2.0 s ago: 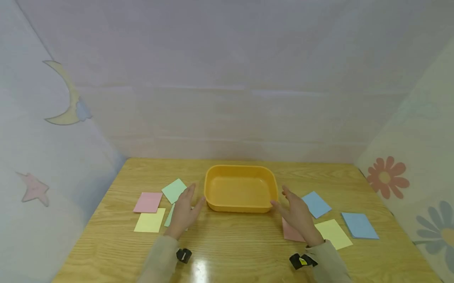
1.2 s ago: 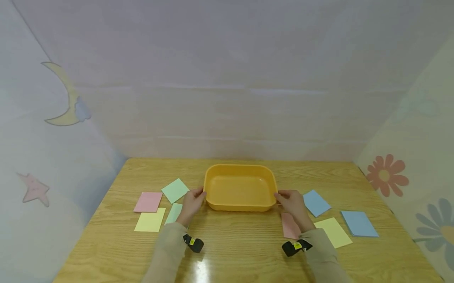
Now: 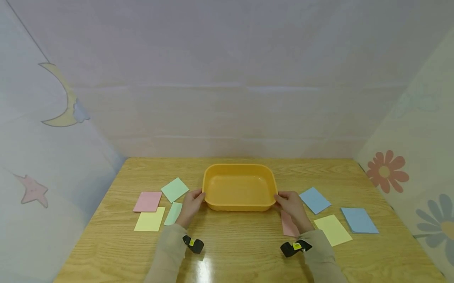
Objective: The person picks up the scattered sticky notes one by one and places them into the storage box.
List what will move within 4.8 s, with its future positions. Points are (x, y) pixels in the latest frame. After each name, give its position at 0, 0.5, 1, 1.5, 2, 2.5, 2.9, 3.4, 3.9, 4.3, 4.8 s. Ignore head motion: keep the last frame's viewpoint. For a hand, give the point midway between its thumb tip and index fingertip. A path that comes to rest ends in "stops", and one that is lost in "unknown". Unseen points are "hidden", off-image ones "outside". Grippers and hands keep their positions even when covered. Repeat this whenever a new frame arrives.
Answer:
left hand: (209, 191) (209, 192) (209, 193) (209, 194) (209, 196) (209, 196) (209, 197) (208, 199) (213, 203) stops
right hand: (280, 196) (280, 198) (280, 199) (281, 200) (281, 201) (281, 202) (281, 202) (286, 201) (295, 208) (301, 210) (304, 213)

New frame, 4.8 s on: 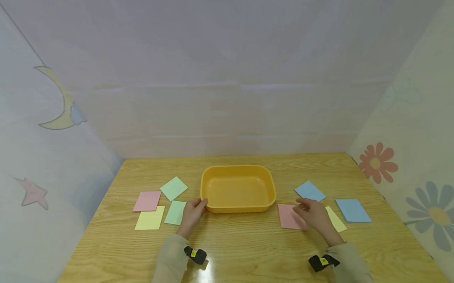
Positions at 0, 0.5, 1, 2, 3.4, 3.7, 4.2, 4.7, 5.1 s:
right hand: (301, 206) (303, 210) (306, 216) (303, 215) (302, 213) (303, 212) (303, 209) (304, 208) (307, 206)

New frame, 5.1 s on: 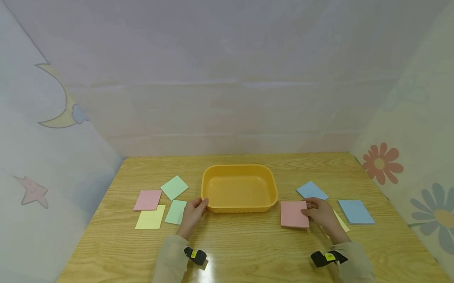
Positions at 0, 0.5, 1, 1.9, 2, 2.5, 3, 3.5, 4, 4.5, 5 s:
pink sticky note pad: (294, 214) (295, 212) (295, 210) (293, 206) (293, 205) (289, 203) (283, 200) (280, 198) (277, 196) (272, 193) (267, 191)
right hand: (309, 207) (309, 205) (309, 202) (308, 198) (308, 198) (303, 195) (297, 192) (294, 190) (291, 188) (286, 185) (281, 183)

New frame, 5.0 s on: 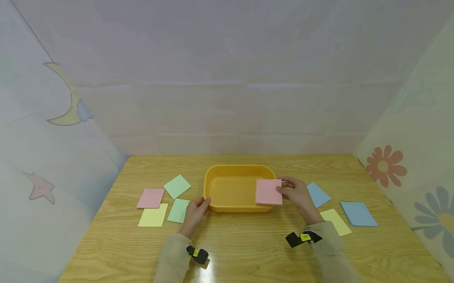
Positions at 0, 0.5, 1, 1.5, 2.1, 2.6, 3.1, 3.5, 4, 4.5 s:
pink sticky note pad: (269, 192) (264, 191) (257, 190) (250, 190) (243, 191) (238, 192) (232, 193) (228, 194) stops
right hand: (283, 184) (278, 182) (270, 181) (264, 182) (256, 182) (250, 183) (244, 185) (239, 185) (238, 187) (241, 189)

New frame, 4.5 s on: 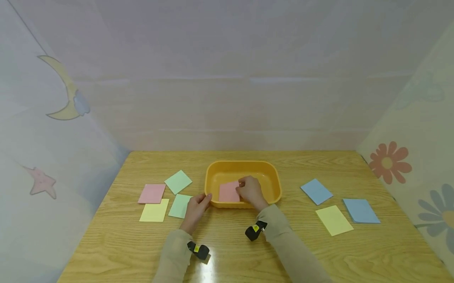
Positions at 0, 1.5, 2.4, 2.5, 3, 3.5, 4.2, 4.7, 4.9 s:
right hand: (242, 185) (248, 188) (253, 188) (254, 188) (260, 187) (269, 185) (278, 186) (285, 184) (286, 184)

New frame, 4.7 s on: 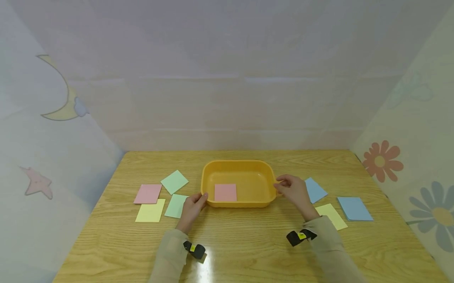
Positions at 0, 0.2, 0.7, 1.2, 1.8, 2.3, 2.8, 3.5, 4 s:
right hand: (280, 183) (281, 182) (288, 182) (293, 182) (297, 182) (303, 182) (308, 184) (311, 186) (313, 187)

